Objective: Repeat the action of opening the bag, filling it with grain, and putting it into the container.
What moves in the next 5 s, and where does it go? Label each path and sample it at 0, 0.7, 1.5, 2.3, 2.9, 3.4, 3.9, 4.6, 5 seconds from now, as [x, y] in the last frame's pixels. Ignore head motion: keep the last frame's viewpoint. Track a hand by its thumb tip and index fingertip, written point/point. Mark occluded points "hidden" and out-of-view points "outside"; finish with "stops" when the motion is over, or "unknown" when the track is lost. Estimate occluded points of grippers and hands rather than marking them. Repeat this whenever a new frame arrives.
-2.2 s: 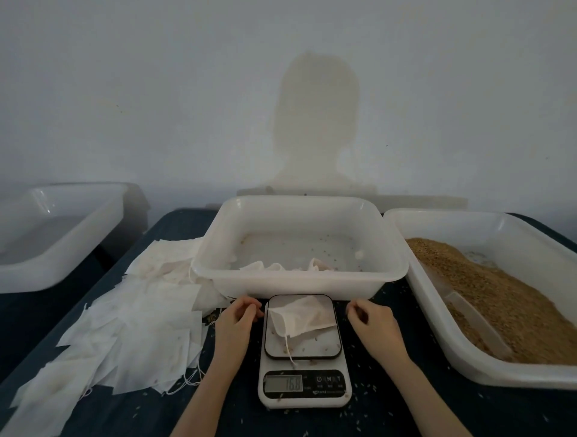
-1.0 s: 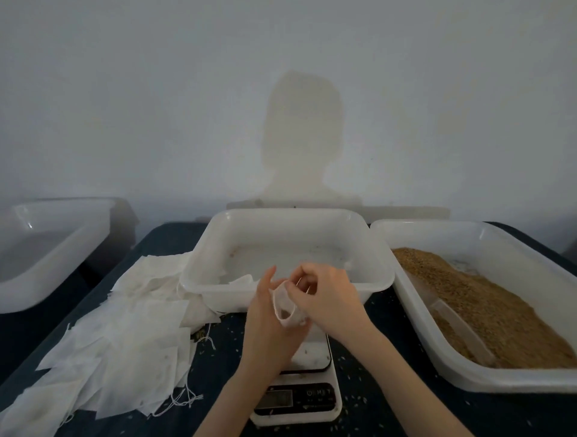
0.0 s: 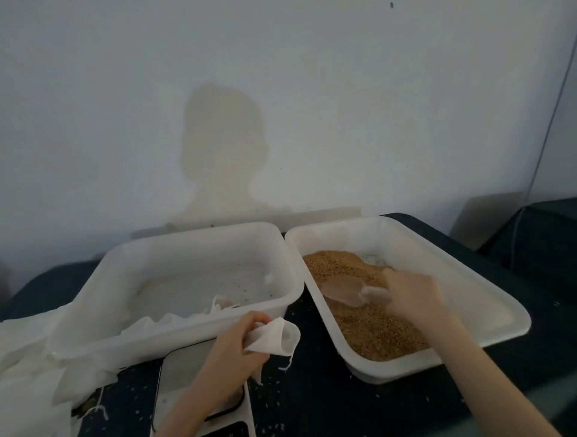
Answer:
white drawstring bag: [271, 339] [266, 335] [262, 338] [255, 336] [226, 331] [232, 347] [234, 350] [216, 340] [206, 364]
clear plastic scoop: [355, 292] [357, 297] [360, 285] [350, 270] [296, 309] [288, 313] [267, 309] [336, 271] [353, 300]
left hand: [271, 350]/[276, 327] [266, 347]/[267, 317] [262, 351]/[262, 320] [258, 348]/[258, 321] [233, 338]/[232, 318] [254, 353]/[243, 332] [253, 356]/[240, 334] [232, 333]/[231, 328] [211, 358]/[222, 352]
right hand: [383, 296]/[384, 282] [395, 303]/[388, 290] [389, 287]/[391, 280] [387, 288]/[386, 270] [352, 310]/[337, 292] [334, 303]/[321, 291] [303, 275]/[282, 270] [374, 289]/[368, 275] [388, 312]/[380, 303]

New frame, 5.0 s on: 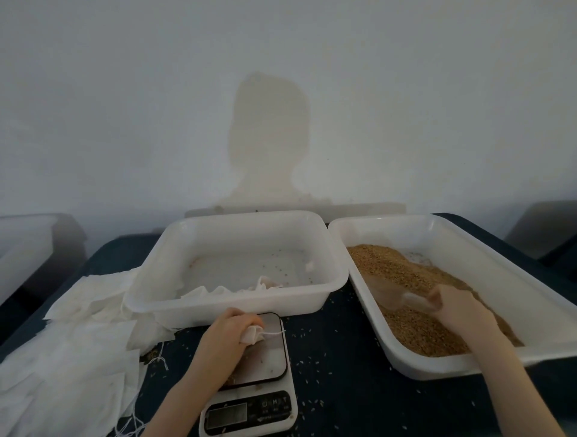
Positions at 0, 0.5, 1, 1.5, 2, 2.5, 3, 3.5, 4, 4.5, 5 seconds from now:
white drawstring bag: [252, 336] [247, 326] [247, 326] [247, 326] [247, 326] [247, 326] [243, 328] [238, 321] [277, 252] [289, 282] [291, 281]
left hand: [257, 331]/[267, 327] [228, 356]/[232, 307] [192, 349]/[202, 338] [194, 350]/[206, 341] [196, 350]/[209, 342] [196, 351]/[209, 343] [196, 351]/[208, 344] [197, 352]/[209, 345] [199, 352]/[211, 346] [199, 350]/[209, 343] [137, 347]/[121, 328]
right hand: [434, 312]/[426, 302] [309, 291]/[306, 290] [303, 318]/[296, 321] [302, 320]/[295, 323] [301, 322]/[294, 325] [301, 323]/[294, 325] [242, 325]/[244, 309] [238, 300]/[241, 299] [288, 240]/[285, 243] [287, 262]/[294, 276] [229, 301]/[226, 316]

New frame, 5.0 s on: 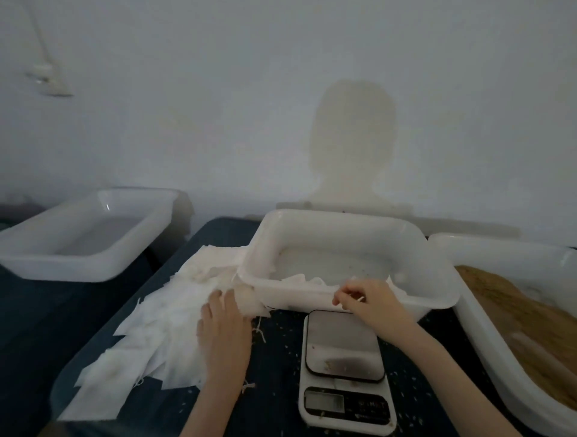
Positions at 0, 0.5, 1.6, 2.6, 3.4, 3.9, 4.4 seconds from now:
white drawstring bag: hidden [222, 308] [325, 311] [356, 310] [359, 321] [364, 310] [373, 324]
left hand: [244, 315]/[233, 295] [204, 298]/[213, 293] [301, 304]/[312, 291] [370, 324]/[365, 326] [362, 335]/[356, 342] [365, 343]/[357, 349] [405, 342]/[391, 314]
right hand: [334, 293]/[333, 306] [315, 314]/[314, 326] [344, 308]/[337, 313] [355, 317]/[352, 318] [369, 327]/[379, 313] [375, 320]/[355, 314] [375, 335]/[375, 348]

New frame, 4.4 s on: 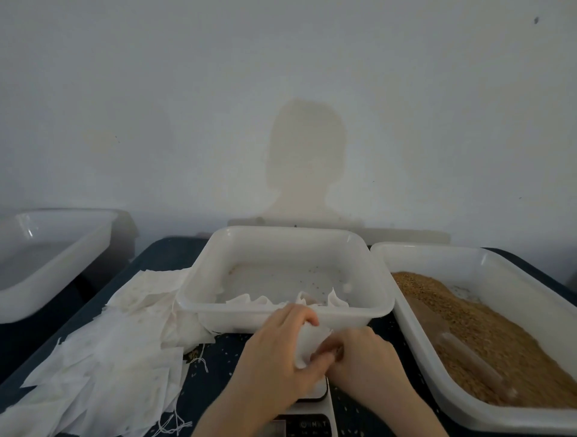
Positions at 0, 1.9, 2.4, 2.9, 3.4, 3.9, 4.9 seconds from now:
clear plastic scoop: [446, 338] hidden hidden [429, 275] [369, 303] [363, 318] [340, 288]
white drawstring bag: [309, 342] hidden hidden [351, 331] [294, 318] [300, 324] [311, 322]

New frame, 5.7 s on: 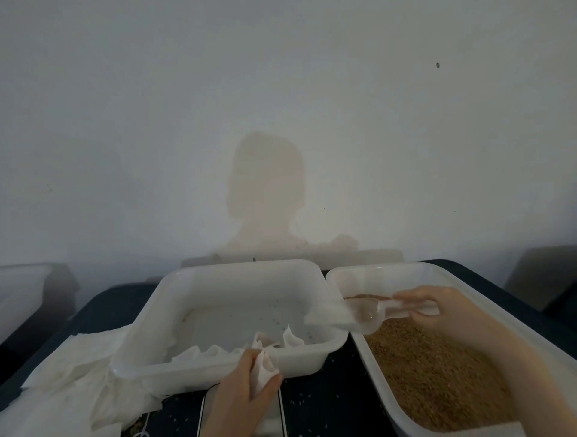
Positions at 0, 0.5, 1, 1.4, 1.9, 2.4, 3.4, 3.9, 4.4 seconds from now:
clear plastic scoop: [365, 314] [405, 333] [390, 327] [391, 303] [324, 348] [311, 356] [306, 322] [383, 329] [393, 365]
white drawstring bag: [264, 371] [273, 377] [268, 379] [263, 374] [259, 372] [262, 377] [253, 366] [267, 384] [259, 395]
left hand: [281, 374]/[270, 359] [293, 388]/[279, 358] [290, 387]/[276, 358] [282, 387]/[271, 360] [279, 379]/[266, 363] [287, 395]/[269, 362] [268, 360]/[258, 364] [275, 367]/[275, 375] [262, 388]/[262, 370]
right hand: [406, 314]/[389, 301] [428, 327]/[426, 319] [420, 334]/[412, 324] [425, 318]/[414, 301] [370, 340]/[350, 328] [353, 342]/[329, 330] [348, 300]/[326, 285] [417, 344]/[413, 349] [315, 330]/[312, 305]

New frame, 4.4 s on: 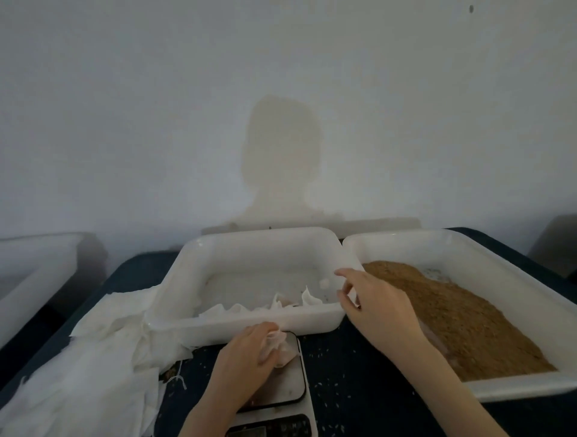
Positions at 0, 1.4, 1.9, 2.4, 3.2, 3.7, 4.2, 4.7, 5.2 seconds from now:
white drawstring bag: [279, 348] [269, 358] [259, 344] [271, 285] [268, 294] [267, 300] stops
white drawstring bag: hidden hidden hidden hidden [107, 417] [119, 404] [132, 387] [207, 343] [259, 343]
left hand: [283, 341]/[282, 326] [211, 355]/[217, 355] [213, 358]/[218, 360] [220, 358]/[225, 362] [158, 387]/[144, 391] [153, 410]/[137, 409] [148, 365]/[149, 376] [202, 327]/[201, 335] [264, 366]/[257, 334]
right hand: [333, 289]/[330, 266] [320, 358]/[309, 353] [252, 315]/[245, 314] [265, 276]/[265, 279] [217, 319]/[215, 324] [182, 372]/[178, 378] [156, 380]/[151, 386] [222, 336]/[219, 343] [262, 333]/[249, 346]

